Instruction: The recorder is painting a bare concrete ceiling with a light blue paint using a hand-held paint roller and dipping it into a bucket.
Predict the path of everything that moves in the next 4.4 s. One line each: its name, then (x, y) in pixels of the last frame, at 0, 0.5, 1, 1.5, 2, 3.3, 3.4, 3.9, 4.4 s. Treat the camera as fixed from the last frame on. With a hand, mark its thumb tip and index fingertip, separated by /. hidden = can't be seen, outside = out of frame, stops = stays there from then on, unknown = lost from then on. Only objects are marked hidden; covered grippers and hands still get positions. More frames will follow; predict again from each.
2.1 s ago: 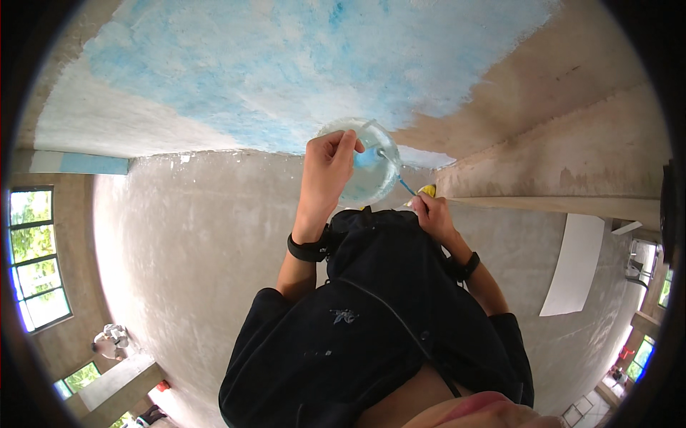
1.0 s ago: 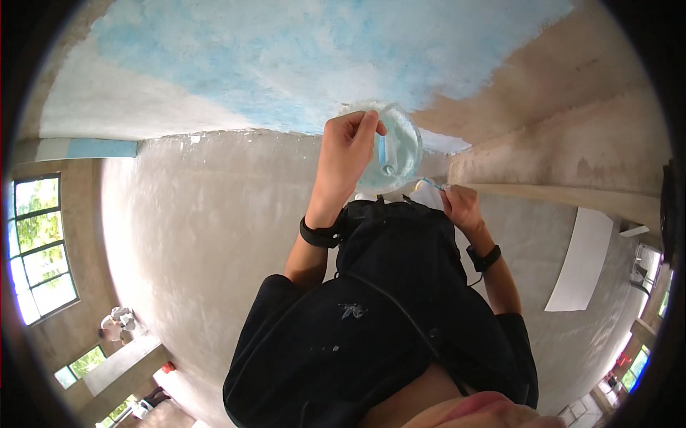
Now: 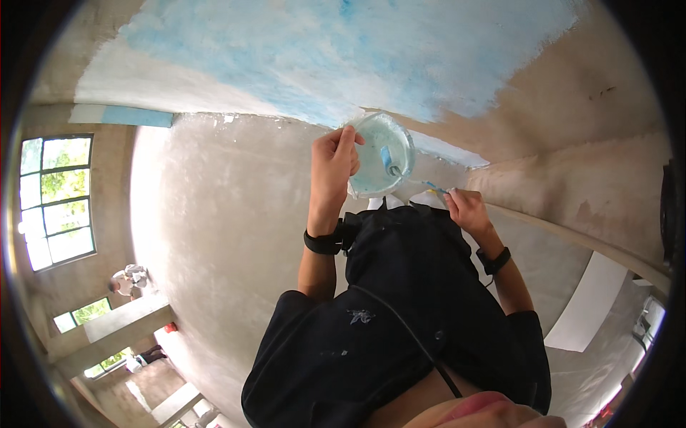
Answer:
small plastic paint bucket: (376, 155) (324, 159) (250, 154) (242, 159) (252, 153) (253, 175) (252, 176) (253, 172) (253, 169)
small blue paint roller: (389, 162) (363, 147) (297, 151) (292, 154) (297, 156) (365, 111) (365, 110) (370, 112) (391, 119)
left hand: (352, 128)/(362, 143) (303, 138)/(312, 151) (245, 138)/(253, 149) (234, 136)/(243, 148) (243, 132)/(250, 144) (232, 170)/(240, 176) (230, 172)/(238, 178) unknown
right hand: (446, 196)/(451, 195) (410, 190)/(413, 187) (332, 187)/(337, 190) (326, 189)/(332, 194) (331, 192)/(336, 196) (377, 136)/(380, 136) (377, 137)/(380, 134) (374, 143)/(377, 143) (396, 146)/(399, 149)

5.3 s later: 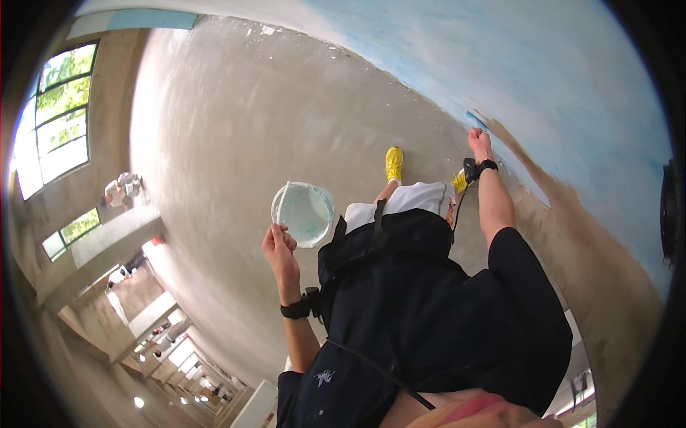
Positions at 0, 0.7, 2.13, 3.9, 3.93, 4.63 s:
small plastic paint bucket: (303, 214) (311, 191) (317, 179) (309, 183) (307, 184) (297, 186)
small blue paint roller: (475, 120) (484, 121) (478, 122) (468, 111) (469, 111) (496, 133)
left hand: (274, 223)/(287, 228) (279, 201)/(291, 210) (280, 183)/(294, 192) (275, 186)/(289, 191) (272, 187)/(286, 192) (269, 190)/(279, 194)
right hand: (478, 129)/(483, 135) (488, 141)/(493, 149) (478, 133)/(482, 139) (471, 143)/(473, 144) (472, 145)/(473, 144) (497, 166)/(498, 166)

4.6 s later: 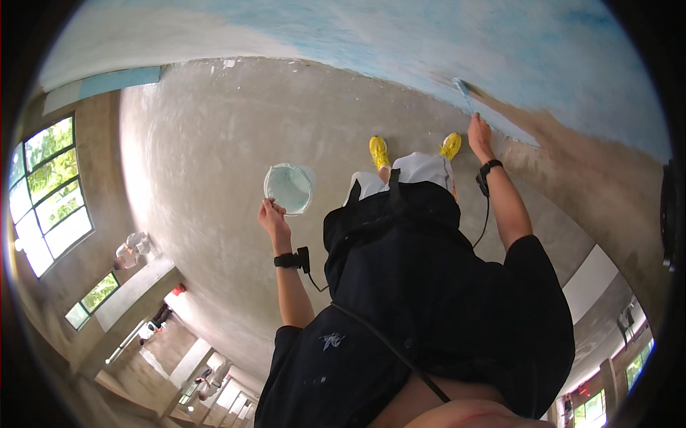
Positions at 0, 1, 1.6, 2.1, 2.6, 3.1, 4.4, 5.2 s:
small plastic paint bucket: (289, 188) (289, 183) (295, 170) (296, 168) (296, 170) (296, 172) (298, 164) (346, 121)
small blue paint roller: (462, 88) (460, 88) (462, 116) (482, 110) (503, 112) (504, 116) (486, 100) (424, 106)
left hand: (264, 198)/(275, 200) (256, 196)/(269, 198) (260, 178)/(274, 182) (264, 176)/(278, 180) unknown
right hand: (474, 117)/(475, 118) (466, 97)/(472, 103) (478, 112)/(482, 118) (491, 113)/(495, 120) (492, 112)/(496, 119) (493, 133)/(493, 134) (495, 109)/(500, 115) (471, 182)/(468, 197)

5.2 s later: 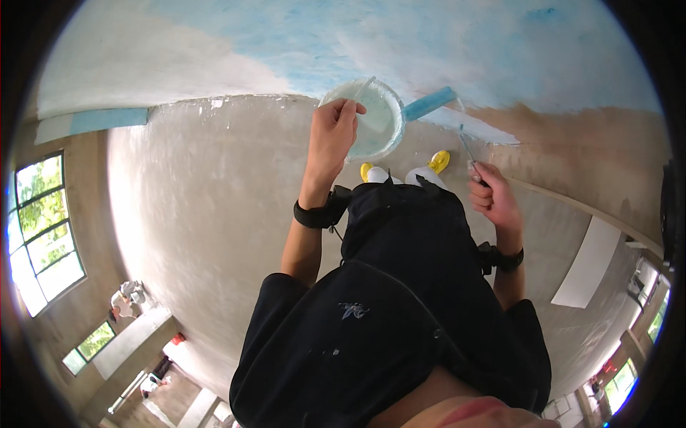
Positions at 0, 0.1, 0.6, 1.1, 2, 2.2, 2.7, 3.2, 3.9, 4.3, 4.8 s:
small plastic paint bucket: (367, 120) (371, 117) (389, 126) hidden hidden (396, 117) (403, 115) (406, 119) (411, 118) (411, 117) (432, 119)
small blue paint roller: (430, 104) (417, 107) (399, 129) (403, 126) (421, 102) (407, 108) (391, 117) (395, 124) (399, 126) (416, 120) (412, 131)
left hand: (354, 104)/(363, 115) (359, 99)/(367, 110) (375, 93)/(384, 105) unknown
right hand: (481, 163)/(482, 177) (471, 166)/(473, 182) (452, 174)/(456, 187) (461, 171)/(466, 174) (483, 164)/(483, 182) (476, 163)/(478, 183) (452, 140)/(460, 161) (449, 135)/(456, 150) (452, 139)/(462, 150) (478, 171)/(479, 183) (471, 174)/(475, 176)

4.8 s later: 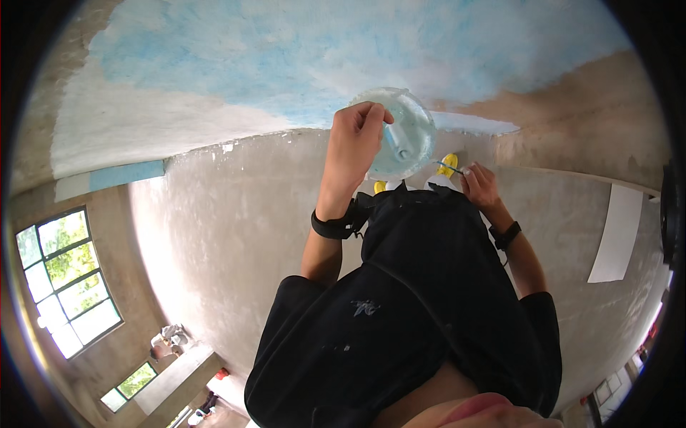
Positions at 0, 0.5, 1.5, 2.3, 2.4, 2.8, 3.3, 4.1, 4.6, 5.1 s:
small plastic paint bucket: (396, 133) (401, 130) (396, 131) (396, 131) (395, 131) (389, 135) (361, 146) (332, 208) (335, 250) (327, 228)
small blue paint roller: (397, 144) (402, 128) (399, 129) (397, 127) (395, 127) (400, 127) (444, 94) (422, 99) (417, 112) (435, 90)
left hand: (380, 109)/(388, 124) (388, 101)/(397, 119) (379, 104)/(386, 120) (377, 105)/(388, 123) (379, 106)/(388, 124) (370, 112)/(380, 126) (341, 135)/(350, 143) (318, 213)/(327, 216) (316, 262)/(325, 262) (309, 241)/(318, 243)
right hand: (462, 172)/(465, 172) (465, 169)/(468, 167) (461, 173)/(466, 172) (456, 171)/(463, 173) (457, 170)/(463, 173) (460, 175)/(465, 175) (471, 148)/(469, 160) (441, 118)/(442, 123) (428, 118)/(429, 120) (461, 110)/(462, 114)

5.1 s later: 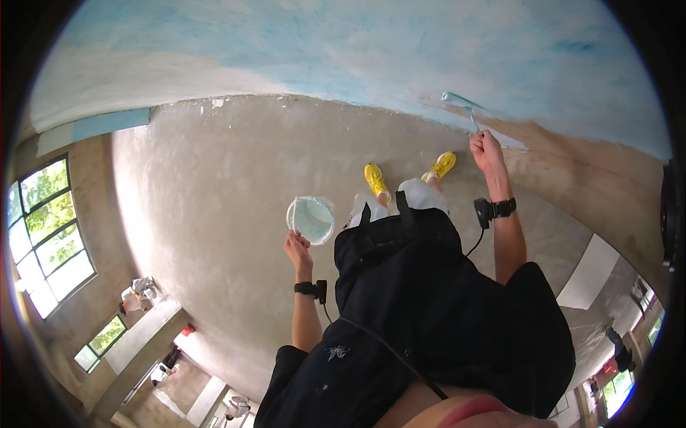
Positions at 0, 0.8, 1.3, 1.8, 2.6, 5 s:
small plastic paint bucket: (311, 219) (300, 235) (302, 231) (304, 228) (307, 223) (310, 221)
small blue paint roller: (458, 101) (431, 103) (462, 107) (447, 110) (459, 112) (483, 131)
left hand: (291, 230)/(300, 233) (278, 247)/(286, 250) (282, 244)/(287, 245) (280, 245)/(286, 248) (284, 241)/(290, 244) (288, 232)/(295, 233)
right hand: (479, 130)/(480, 135) (450, 123)/(454, 125) (481, 132)/(483, 137) (462, 123)/(464, 125) (472, 124)/(476, 128) (487, 133)/(492, 138)

